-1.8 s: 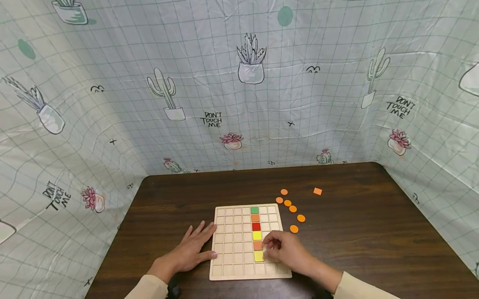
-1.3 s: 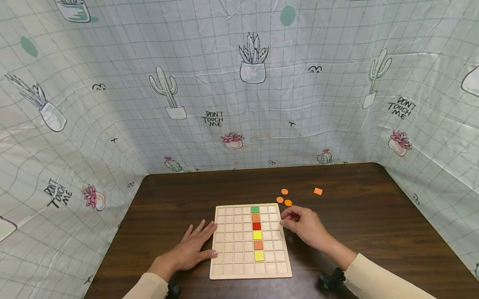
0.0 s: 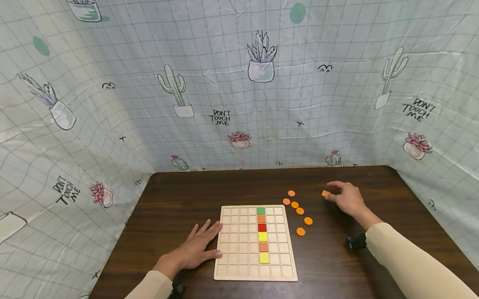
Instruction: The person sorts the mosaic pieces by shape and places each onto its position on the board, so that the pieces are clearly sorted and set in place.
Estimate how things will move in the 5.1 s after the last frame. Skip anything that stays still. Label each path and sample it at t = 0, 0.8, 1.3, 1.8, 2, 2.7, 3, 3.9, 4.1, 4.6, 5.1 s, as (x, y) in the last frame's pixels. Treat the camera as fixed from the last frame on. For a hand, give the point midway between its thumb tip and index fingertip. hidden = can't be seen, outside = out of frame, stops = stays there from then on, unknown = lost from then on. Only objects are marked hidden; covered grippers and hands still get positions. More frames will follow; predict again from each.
orange square tile: (326, 194) (326, 195) (326, 196) (329, 195) (329, 197) (329, 201) (326, 201) (317, 209) (315, 210) (306, 218) (290, 229)
right hand: (326, 189) (324, 194) (326, 196) (329, 195) (329, 196) (330, 200) (327, 201) (319, 209) (317, 210) (308, 218) (292, 229)

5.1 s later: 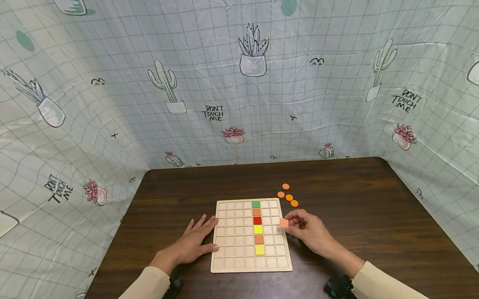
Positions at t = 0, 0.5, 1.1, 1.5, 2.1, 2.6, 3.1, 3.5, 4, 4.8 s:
orange square tile: (284, 223) (273, 237) (264, 251) (261, 259) stops
right hand: (286, 223) (276, 236) (267, 251) (265, 259) (265, 261) (263, 261) (264, 261) (263, 260) (264, 258) (282, 230)

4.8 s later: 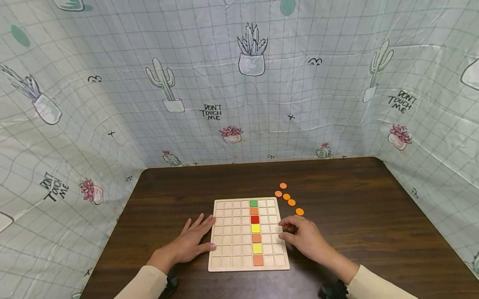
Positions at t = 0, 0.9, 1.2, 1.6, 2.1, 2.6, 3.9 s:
orange round tile: (293, 222) (293, 222) (292, 222) (294, 220) (298, 217) (297, 216) (267, 202)
right hand: (280, 229) (292, 222) (292, 223) (294, 221) (298, 216) (298, 215) (268, 201)

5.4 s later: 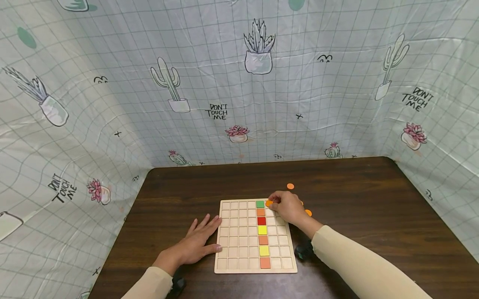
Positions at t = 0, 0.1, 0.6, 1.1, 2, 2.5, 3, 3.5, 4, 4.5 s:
right hand: (270, 202) (270, 202) (270, 201) (275, 201) (308, 199) (306, 209) (306, 212) (306, 213) (308, 209) (308, 208)

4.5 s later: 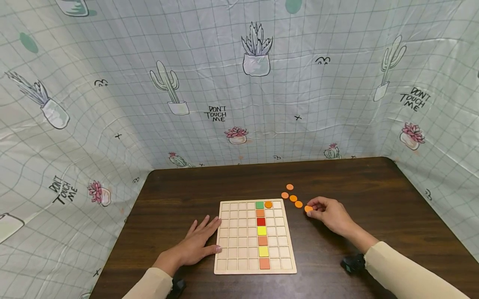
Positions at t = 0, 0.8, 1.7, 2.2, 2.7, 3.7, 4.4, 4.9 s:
orange round tile: (308, 209) (293, 207) (272, 209) (270, 212) stops
right hand: (307, 208) (293, 206) (272, 209) (270, 211) (270, 211) (275, 208) (299, 198) (299, 205)

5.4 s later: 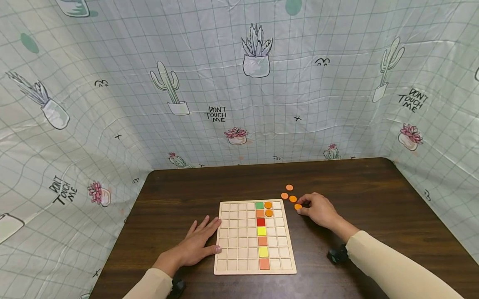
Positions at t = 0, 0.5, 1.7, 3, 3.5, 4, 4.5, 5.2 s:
orange round tile: (299, 207) (300, 203) (297, 205) (287, 208) (280, 211) (273, 220) stops
right hand: (298, 207) (301, 203) (297, 205) (287, 208) (280, 211) (273, 219) stops

